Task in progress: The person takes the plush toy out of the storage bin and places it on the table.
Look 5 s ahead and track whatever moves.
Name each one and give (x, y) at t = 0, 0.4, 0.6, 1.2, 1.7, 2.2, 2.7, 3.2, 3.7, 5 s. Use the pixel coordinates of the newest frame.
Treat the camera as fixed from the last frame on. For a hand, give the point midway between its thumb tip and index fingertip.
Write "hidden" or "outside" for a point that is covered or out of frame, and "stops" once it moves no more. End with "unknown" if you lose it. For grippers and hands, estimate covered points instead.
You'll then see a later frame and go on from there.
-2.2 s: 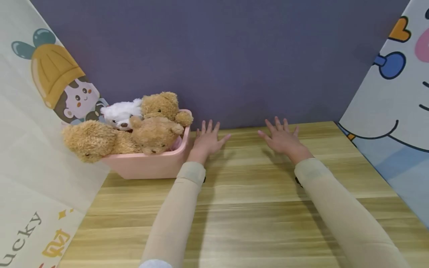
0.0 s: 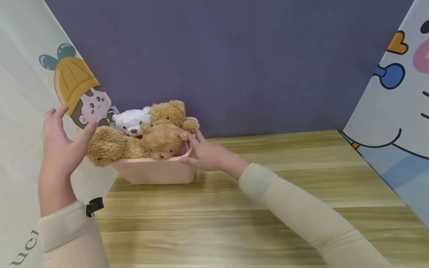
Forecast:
left hand: (76, 113) (86, 152) (98, 157) (112, 155) (114, 155) (117, 156) (114, 156) stops
right hand: (184, 144) (181, 145) (181, 146) (181, 146) (185, 146) (191, 145) (190, 145) (190, 145) (191, 145) (168, 134)

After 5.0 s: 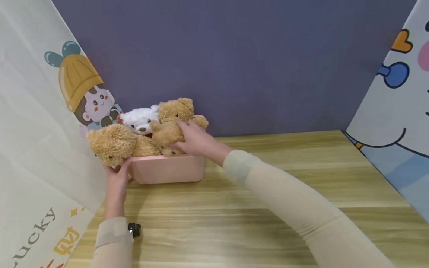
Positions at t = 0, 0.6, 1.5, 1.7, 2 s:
teddy bear in pink shirt: (168, 138) (170, 139) (174, 135) (175, 133) (176, 128)
right hand: (172, 132) (174, 130) (176, 119) (176, 114) (178, 104)

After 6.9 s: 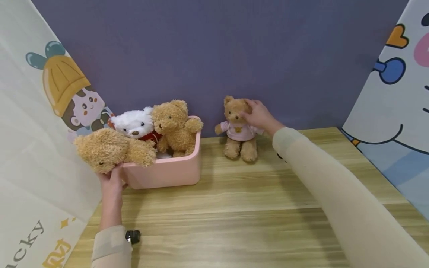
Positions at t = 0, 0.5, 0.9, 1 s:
right hand: (244, 104) (243, 103) (245, 93) (243, 85)

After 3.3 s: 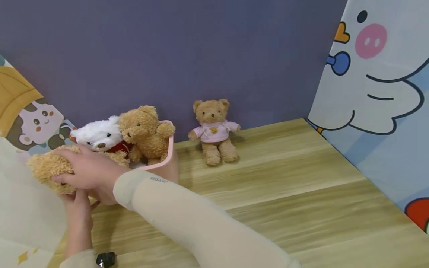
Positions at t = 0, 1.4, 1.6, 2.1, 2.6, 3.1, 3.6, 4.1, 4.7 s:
large fluffy tan teddy bear: hidden (79, 160) (81, 159) (80, 159) (81, 158) (82, 158) (80, 159) (83, 156) (109, 143)

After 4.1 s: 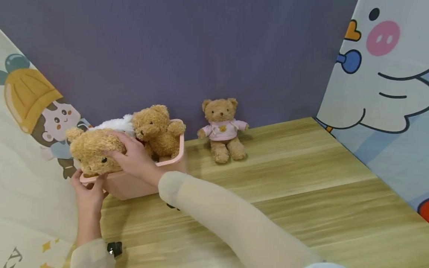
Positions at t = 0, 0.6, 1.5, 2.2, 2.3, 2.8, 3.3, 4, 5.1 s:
large fluffy tan teddy bear: (101, 152) (125, 141) (150, 134) (168, 128) (169, 128) (174, 127) (181, 129) (198, 123) (259, 100)
right hand: (103, 141) (134, 120) (173, 108) (198, 102) (200, 102) (208, 104) (219, 112) (242, 106) (285, 73)

